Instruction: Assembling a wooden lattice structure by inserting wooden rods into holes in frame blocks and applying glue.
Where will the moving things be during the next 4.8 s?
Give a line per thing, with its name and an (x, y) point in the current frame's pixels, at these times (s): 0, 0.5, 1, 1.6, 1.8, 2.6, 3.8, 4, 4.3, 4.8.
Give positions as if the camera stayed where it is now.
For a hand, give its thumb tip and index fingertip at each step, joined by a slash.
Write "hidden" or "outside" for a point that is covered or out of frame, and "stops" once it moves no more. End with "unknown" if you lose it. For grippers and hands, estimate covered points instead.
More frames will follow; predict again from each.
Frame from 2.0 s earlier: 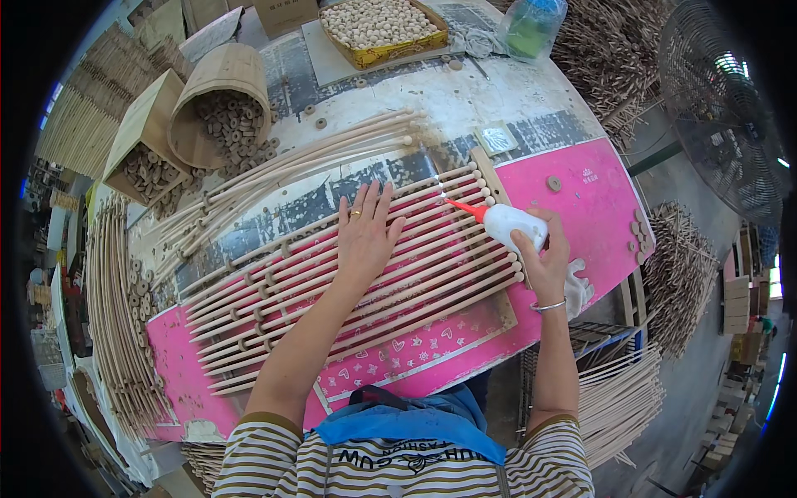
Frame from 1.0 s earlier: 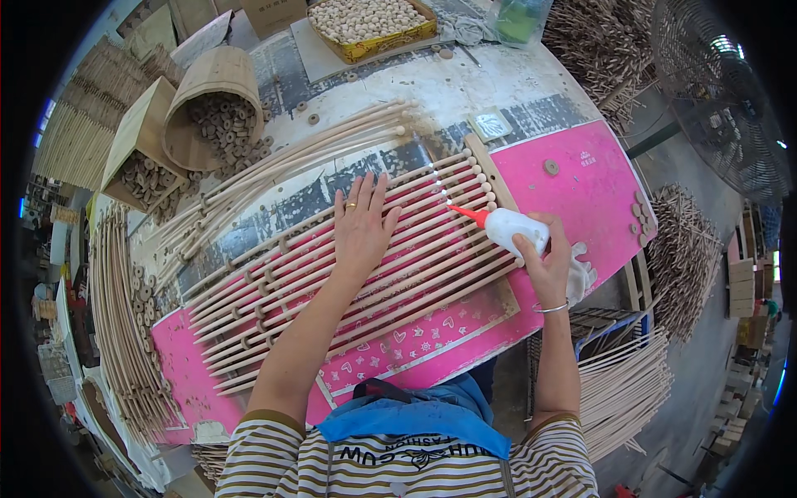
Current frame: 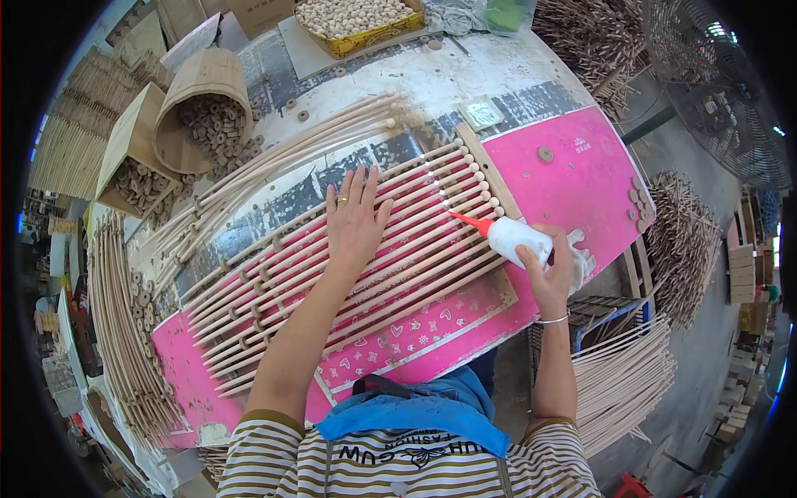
white glue bottle with red nozzle: (517, 242) (522, 252) (529, 266) (532, 274) (531, 278) (537, 291) (544, 309) (556, 212) (564, 164) (527, 142)
right hand: (518, 248)/(536, 229) (523, 259)/(542, 240) (530, 272)/(548, 255) (532, 282)/(550, 264) (533, 284)/(551, 267) (535, 298)/(553, 281) (546, 315)/(565, 298) (559, 220)/(573, 207) (558, 160)/(562, 155) (532, 162)/(544, 151)

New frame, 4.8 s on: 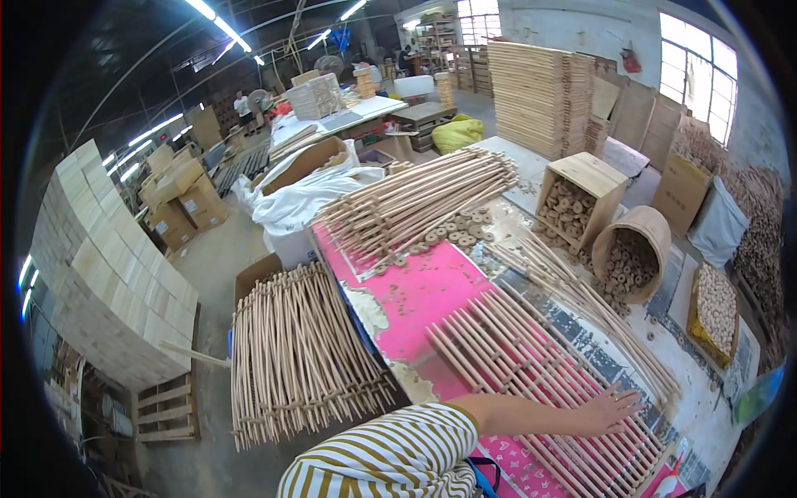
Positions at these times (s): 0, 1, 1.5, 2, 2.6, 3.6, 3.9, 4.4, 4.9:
ball-tipped wooden rod with ring: (504, 422) (528, 422) (517, 432) (494, 452) (517, 461) (493, 460) stops
left hand: (615, 430)/(638, 403) (490, 411)/(504, 406) (478, 403)/(496, 400) (448, 408)/(472, 406) (491, 453)/(528, 434) (471, 437)/(480, 438) (470, 435)/(480, 434) (478, 438)/(491, 438) (482, 438)/(496, 437)
right hand: (655, 497)/outside (524, 482)/(520, 481) (508, 476)/(504, 470) (528, 473)/(522, 462) (518, 456)/(516, 445) outside outside outside outside

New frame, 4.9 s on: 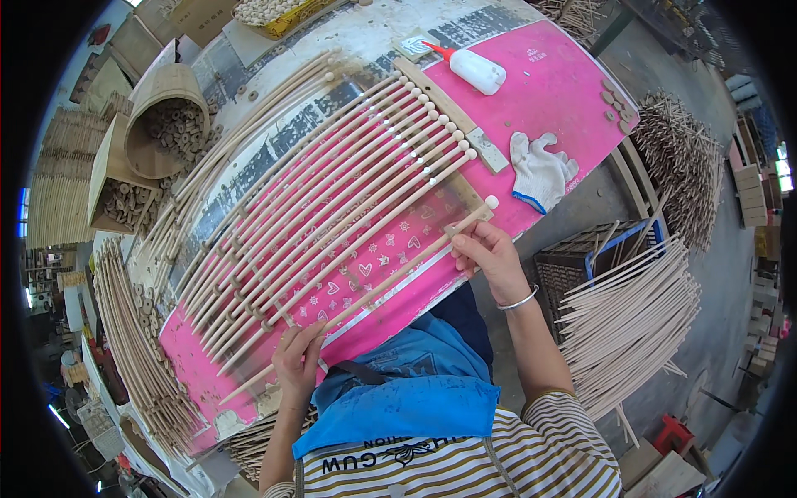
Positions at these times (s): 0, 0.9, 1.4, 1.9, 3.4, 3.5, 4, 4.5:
ball-tipped wooden rod with ring: (360, 304) (357, 281) (363, 288) stops
ball-tipped wooden rod with ring: (340, 260) (340, 260) (341, 259) (363, 271) (340, 308) (342, 307) (344, 304) (346, 296)
left hand: (321, 337)/(319, 322) (335, 306)/(332, 288) (306, 298)/(310, 274) (271, 349)/(257, 319) (323, 333)/(320, 314) (324, 332)/(322, 313) (330, 322)/(328, 303) (338, 305)/(336, 285)
right hand: (456, 234)/(450, 236) (473, 221)/(477, 213) (471, 231)/(470, 225) (438, 216)/(425, 228) (402, 260)/(396, 241) (404, 260)/(398, 238) (419, 250)/(414, 237) (432, 233)/(431, 229)

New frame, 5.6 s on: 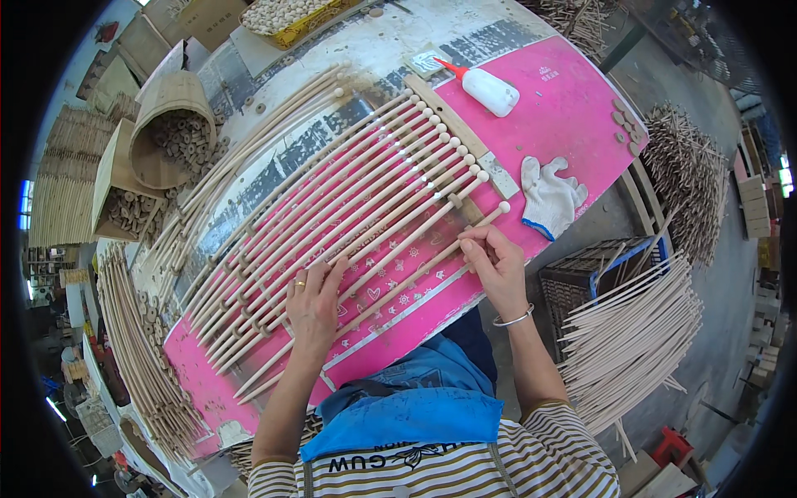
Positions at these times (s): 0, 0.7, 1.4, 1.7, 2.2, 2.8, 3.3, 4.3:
ball-tipped wooden rod with ring: (342, 263) (365, 291) (355, 312) (350, 320) (348, 322) (354, 315) (361, 285) (359, 287)
left hand: (333, 284)/(341, 258) (279, 367)/(263, 333) (354, 337)/(339, 299) (337, 341)/(321, 300) (335, 344)/(336, 323) (348, 333)/(352, 309) (379, 283)/(386, 259) (335, 312)/(344, 279)
right hand: (464, 243)/(462, 239) (443, 237)/(423, 250) (369, 302)/(354, 302) (379, 307)/(368, 286) (423, 273)/(417, 254) (441, 264)/(440, 255) (484, 235)/(485, 235) (474, 252)/(473, 248)

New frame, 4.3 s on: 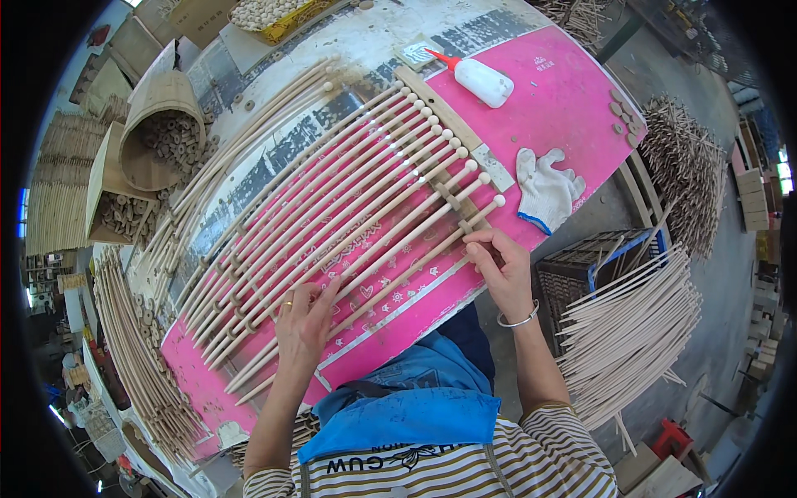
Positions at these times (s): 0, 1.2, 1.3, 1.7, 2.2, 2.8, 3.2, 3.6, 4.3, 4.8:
ball-tipped wooden rod with ring: (329, 251) (329, 251) (329, 251) (329, 251) (329, 251) (329, 254) (338, 276) (348, 276) (350, 300) (344, 314)
left hand: (329, 311)/(336, 277) (341, 322)/(353, 294) (340, 323)/(354, 295) (339, 326)/(352, 300) (316, 303)/(316, 278) (305, 280)/(311, 260) (288, 335)/(286, 307) (261, 360)/(251, 345) (330, 336)/(327, 319) (320, 349)/(320, 333)
right hand: (469, 247)/(468, 243) (476, 237)/(478, 220) (472, 235)/(471, 216) (471, 230)/(467, 213) (480, 238)/(484, 217) (461, 258)/(459, 243) (370, 250)/(353, 258) (425, 213)/(404, 223) (340, 318)/(330, 299) (413, 269)/(405, 250)

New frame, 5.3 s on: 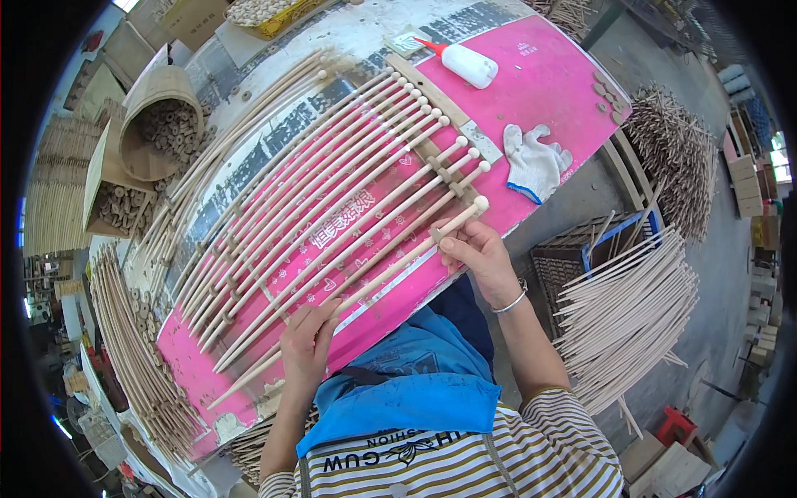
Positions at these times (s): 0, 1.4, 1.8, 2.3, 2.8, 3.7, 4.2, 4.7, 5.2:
ball-tipped wooden rod with ring: (351, 300) (371, 294) stops
ball-tipped wooden rod with ring: (315, 225) (315, 225) (315, 225) (309, 231) (331, 256) (334, 273) (324, 283) (327, 279) (325, 276)
left hand: (335, 320)/(336, 304) (376, 294)/(376, 272) (301, 267)/(297, 244) (282, 261)/(284, 244) (253, 341)/(228, 313) (300, 310)/(280, 267) (291, 324)/(291, 301) (295, 318)/(295, 297) (295, 305)/(296, 285)
right hand: (441, 238)/(434, 229) (469, 215)/(470, 202) (482, 220)/(488, 204) (435, 226)/(434, 209) (393, 186)/(378, 201) (337, 268)/(326, 250) (388, 217)/(377, 201) (396, 215)/(388, 207) (402, 204)/(399, 199)

